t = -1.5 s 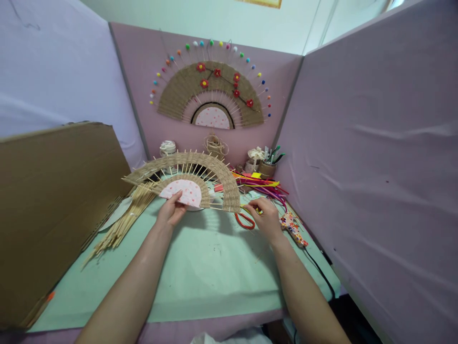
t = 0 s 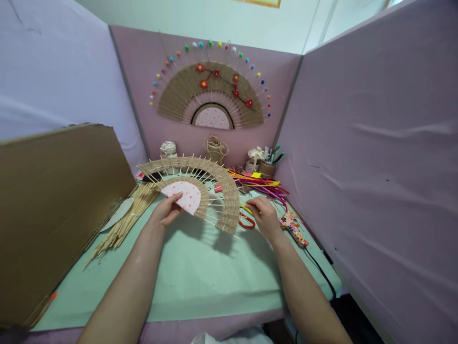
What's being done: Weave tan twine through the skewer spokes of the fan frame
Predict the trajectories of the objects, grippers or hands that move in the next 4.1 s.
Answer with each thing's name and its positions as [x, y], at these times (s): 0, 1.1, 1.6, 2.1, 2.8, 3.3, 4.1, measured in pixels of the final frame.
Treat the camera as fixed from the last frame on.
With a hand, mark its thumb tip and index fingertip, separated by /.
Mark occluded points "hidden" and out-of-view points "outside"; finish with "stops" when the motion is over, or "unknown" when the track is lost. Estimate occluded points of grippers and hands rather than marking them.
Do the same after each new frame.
woven twine fan frame with skewer spokes: [190, 181] [193, 188] [195, 192] [197, 193] [197, 197] [195, 199] [191, 207]
strand of tan twine: [244, 204] [242, 206] [241, 205] [243, 205] [243, 201] [240, 205] [242, 192]
left hand: [183, 195]/[184, 188] [179, 201]/[182, 193] [180, 203]/[183, 197] [179, 205]/[183, 197] [178, 205]/[181, 200] [177, 206]/[180, 200] [168, 210]/[175, 203]
right hand: [247, 206]/[246, 207] [243, 207]/[244, 210] [246, 206]/[244, 207] [243, 207]/[243, 209] [246, 206]/[245, 207] [243, 210]/[240, 210] [247, 196]/[244, 190]

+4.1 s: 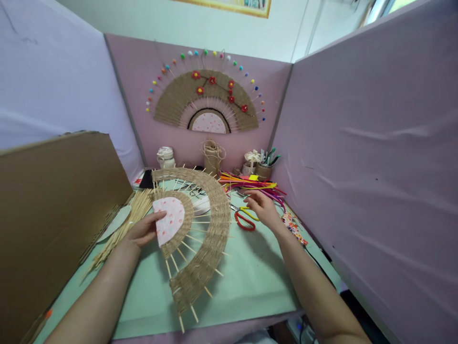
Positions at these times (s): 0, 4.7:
strand of tan twine: [242, 195] [229, 245]
right hand: [247, 199]/[243, 192] [244, 113]/[245, 121]

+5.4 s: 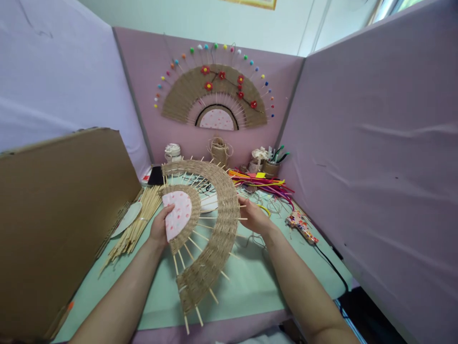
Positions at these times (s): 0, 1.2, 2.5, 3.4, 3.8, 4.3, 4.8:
woven twine fan frame with skewer spokes: [198, 205] [201, 207] [198, 210] [201, 215] [202, 214] [203, 220] [203, 223]
strand of tan twine: [250, 239] [257, 239] [261, 240] [264, 242] [264, 241] [265, 244] [264, 245]
left hand: [176, 207]/[183, 201] [178, 208]/[185, 201] [172, 209]/[181, 201] [177, 212]/[185, 206] [176, 212]/[185, 205] [179, 215]/[185, 208] [178, 217]/[185, 208]
right hand: [245, 199]/[230, 202] [244, 201]/[243, 204] [244, 193]/[242, 195] [243, 202]/[243, 202] [243, 198]/[243, 199] stops

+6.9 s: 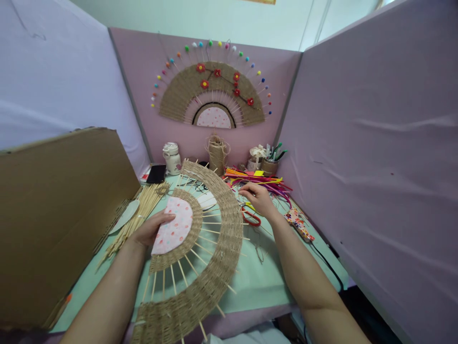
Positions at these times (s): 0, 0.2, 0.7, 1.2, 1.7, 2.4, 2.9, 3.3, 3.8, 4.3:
woven twine fan frame with skewer spokes: [200, 229] [200, 231] [202, 236] [202, 240] [203, 247] [205, 246] [206, 245] [207, 249] [208, 253] [209, 254]
strand of tan twine: [257, 244] [256, 244] [256, 243] [257, 243] [258, 244] [258, 243] [259, 243] [258, 242] [242, 189] [242, 187]
left hand: [177, 219]/[181, 212] [177, 219]/[182, 212] [180, 221]/[184, 216] [182, 222]/[186, 216] [184, 226]/[188, 221] [186, 221]/[190, 219] [192, 218]/[195, 213] [194, 221]/[199, 216] [196, 223]/[200, 217] [197, 224]/[202, 218]

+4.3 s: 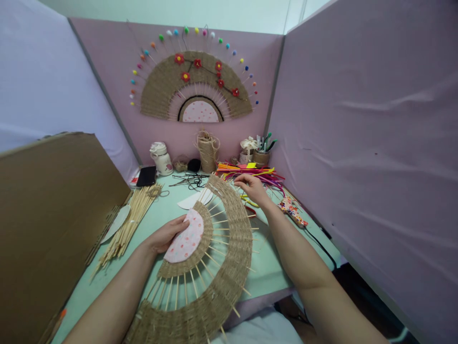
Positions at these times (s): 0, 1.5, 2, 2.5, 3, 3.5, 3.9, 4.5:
strand of tan twine: [233, 182] [234, 185] [231, 175] [225, 163] [225, 167] [225, 167] [225, 168] [229, 169]
right hand: [235, 182]/[234, 184] [235, 185]/[235, 187] [229, 179]/[231, 181] [227, 164]/[228, 165] [225, 168]/[227, 168] [225, 168]/[228, 169] [225, 169]/[227, 173] [229, 172]/[236, 171]

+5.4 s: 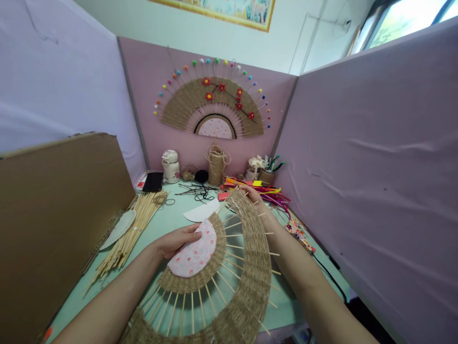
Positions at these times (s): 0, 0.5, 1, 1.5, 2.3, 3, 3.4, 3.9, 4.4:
woven twine fan frame with skewer spokes: [216, 267] [216, 269] [216, 268] [216, 268] [216, 267] [216, 266] [215, 262] [214, 269] [211, 277]
strand of tan twine: [238, 188] [239, 188] [233, 186] [228, 185] [238, 186] [237, 186] [234, 186] [230, 193] [226, 195]

